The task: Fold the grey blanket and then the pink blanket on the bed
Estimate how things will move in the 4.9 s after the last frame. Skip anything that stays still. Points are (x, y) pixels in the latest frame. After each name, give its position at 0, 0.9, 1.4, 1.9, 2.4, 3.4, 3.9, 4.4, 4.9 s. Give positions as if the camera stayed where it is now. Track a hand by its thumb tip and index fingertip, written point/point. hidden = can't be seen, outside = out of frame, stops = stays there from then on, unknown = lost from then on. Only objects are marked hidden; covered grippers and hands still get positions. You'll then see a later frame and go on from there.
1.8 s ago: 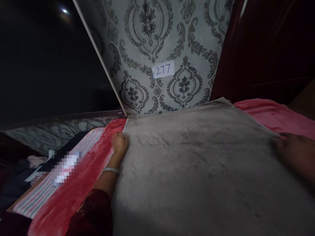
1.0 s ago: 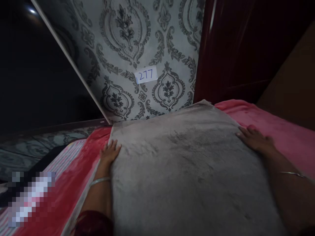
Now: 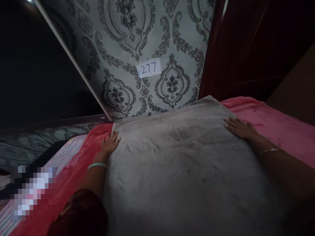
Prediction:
grey plush blanket: (183, 149) (183, 149) (183, 149) (183, 149) (183, 149) (183, 149) (189, 157) (182, 168) (181, 168)
left hand: (123, 141)/(120, 135) (112, 170)/(109, 161) (145, 209)/(147, 184) (127, 185)/(125, 167) (155, 171)/(155, 157) (112, 176)/(115, 164) (93, 175)/(97, 168) (93, 177)/(97, 172) (93, 176)/(94, 178)
right hand: (226, 124)/(225, 120) (257, 158)/(257, 147) (215, 208)/(202, 181) (227, 181)/(217, 161) outside/(164, 227) outside (134, 162)/(133, 151) (110, 209)/(103, 199) outside

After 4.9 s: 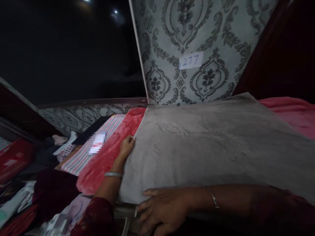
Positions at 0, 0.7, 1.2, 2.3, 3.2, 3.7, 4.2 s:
grey plush blanket: (212, 142) (197, 146) (197, 146) (197, 146) (197, 145) (192, 144) (192, 144)
left hand: (135, 139)/(134, 141) (191, 133)/(188, 125) (192, 134)/(189, 126) (191, 135)/(193, 128) (190, 134)/(186, 125) (191, 133)/(188, 125) (194, 133)/(191, 127)
right hand: outside/(136, 230) (214, 132)/(216, 125) (215, 177)/(203, 159) (261, 137)/(255, 128) (297, 125)/(296, 129) (287, 140)/(284, 131) (310, 202)/(292, 176)

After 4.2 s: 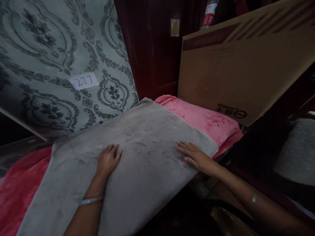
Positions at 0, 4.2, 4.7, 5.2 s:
grey plush blanket: (129, 160) (130, 160) (138, 157) (140, 153)
right hand: (181, 159)/(174, 148) (179, 117)/(177, 116) (180, 119)/(178, 118) (163, 126)/(162, 124)

